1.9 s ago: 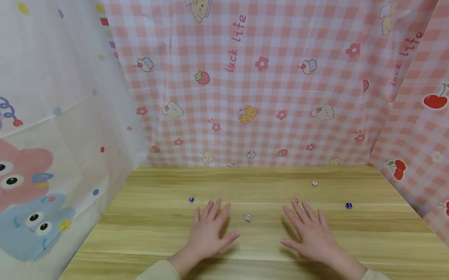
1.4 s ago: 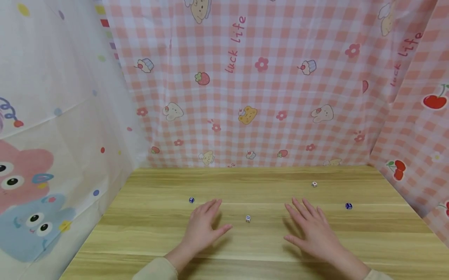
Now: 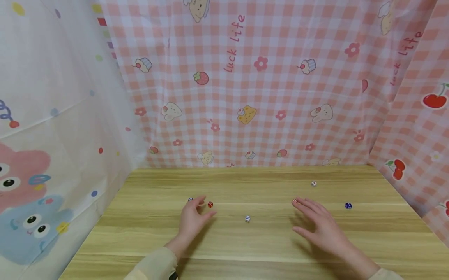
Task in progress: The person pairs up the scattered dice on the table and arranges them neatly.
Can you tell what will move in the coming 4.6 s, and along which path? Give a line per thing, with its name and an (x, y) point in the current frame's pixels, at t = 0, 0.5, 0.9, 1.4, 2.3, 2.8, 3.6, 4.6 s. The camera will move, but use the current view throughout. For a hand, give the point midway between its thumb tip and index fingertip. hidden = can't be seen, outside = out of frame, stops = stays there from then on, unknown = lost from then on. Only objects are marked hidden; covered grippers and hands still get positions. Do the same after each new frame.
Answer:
blue die: (190, 200) (190, 200) (190, 200) (190, 200) (191, 200) (191, 200) (192, 201) (199, 213)
left hand: (210, 201) (197, 198) (191, 196) (190, 196) (191, 197) (191, 198) (192, 200) (199, 210)
right hand: (288, 212) (291, 212) (297, 213) (303, 211) (320, 206) (328, 204) (339, 200) (348, 199)

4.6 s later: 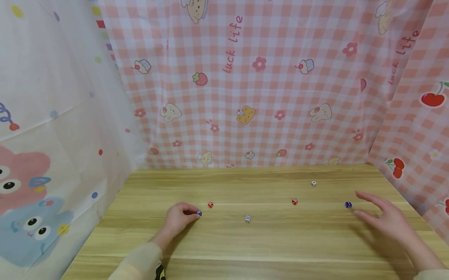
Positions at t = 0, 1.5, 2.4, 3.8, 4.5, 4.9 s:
blue die: (199, 213) (223, 229) (236, 237) (253, 249) (254, 250) (255, 253)
left hand: (199, 211) (222, 225) (236, 234) (252, 245) (253, 247) (253, 248)

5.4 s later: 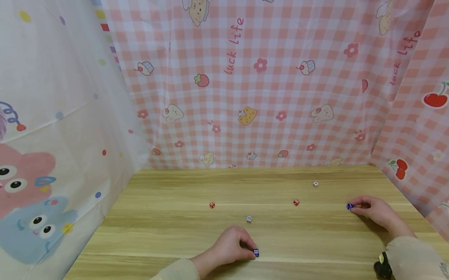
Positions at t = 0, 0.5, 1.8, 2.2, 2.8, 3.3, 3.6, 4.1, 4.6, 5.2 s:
blue die: (350, 207) (344, 211) (315, 229) (305, 233) (287, 242) (277, 250) (273, 252) (269, 253) stops
right hand: (343, 203) (338, 209) (310, 226) (301, 230) (284, 239) (274, 246) (270, 248) (267, 249) stops

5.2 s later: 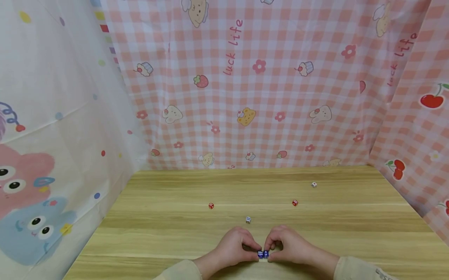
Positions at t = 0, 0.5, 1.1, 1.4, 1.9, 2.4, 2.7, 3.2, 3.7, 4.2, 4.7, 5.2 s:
white die: (248, 220) (248, 220) (248, 220) (248, 220) (248, 220) (248, 220) (248, 220) (248, 221) (249, 224) (252, 229) (255, 233) (257, 235)
left hand: (258, 249) (255, 238) (245, 218) (245, 215) (247, 215) (247, 216) (246, 216) (246, 218) (247, 221) (250, 225) (253, 229) (255, 232)

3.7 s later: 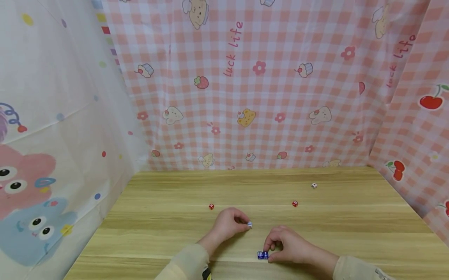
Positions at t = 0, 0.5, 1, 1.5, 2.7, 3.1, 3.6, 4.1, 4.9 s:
white die: (249, 225) (253, 229) (255, 234) stops
left hand: (248, 222) (250, 226) (253, 230) stops
right hand: (264, 251) (264, 251) (264, 251) (266, 249) (295, 218) (307, 204) (314, 190) (314, 183) (310, 184)

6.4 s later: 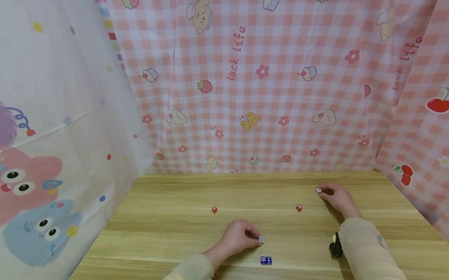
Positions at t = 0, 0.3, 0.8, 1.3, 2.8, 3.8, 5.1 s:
white die: (319, 191) (318, 191) (318, 194) (318, 198) (310, 215) (292, 229) (269, 240)
right hand: (313, 189) (313, 190) (313, 193) (312, 198) (305, 213) (288, 226) (267, 237)

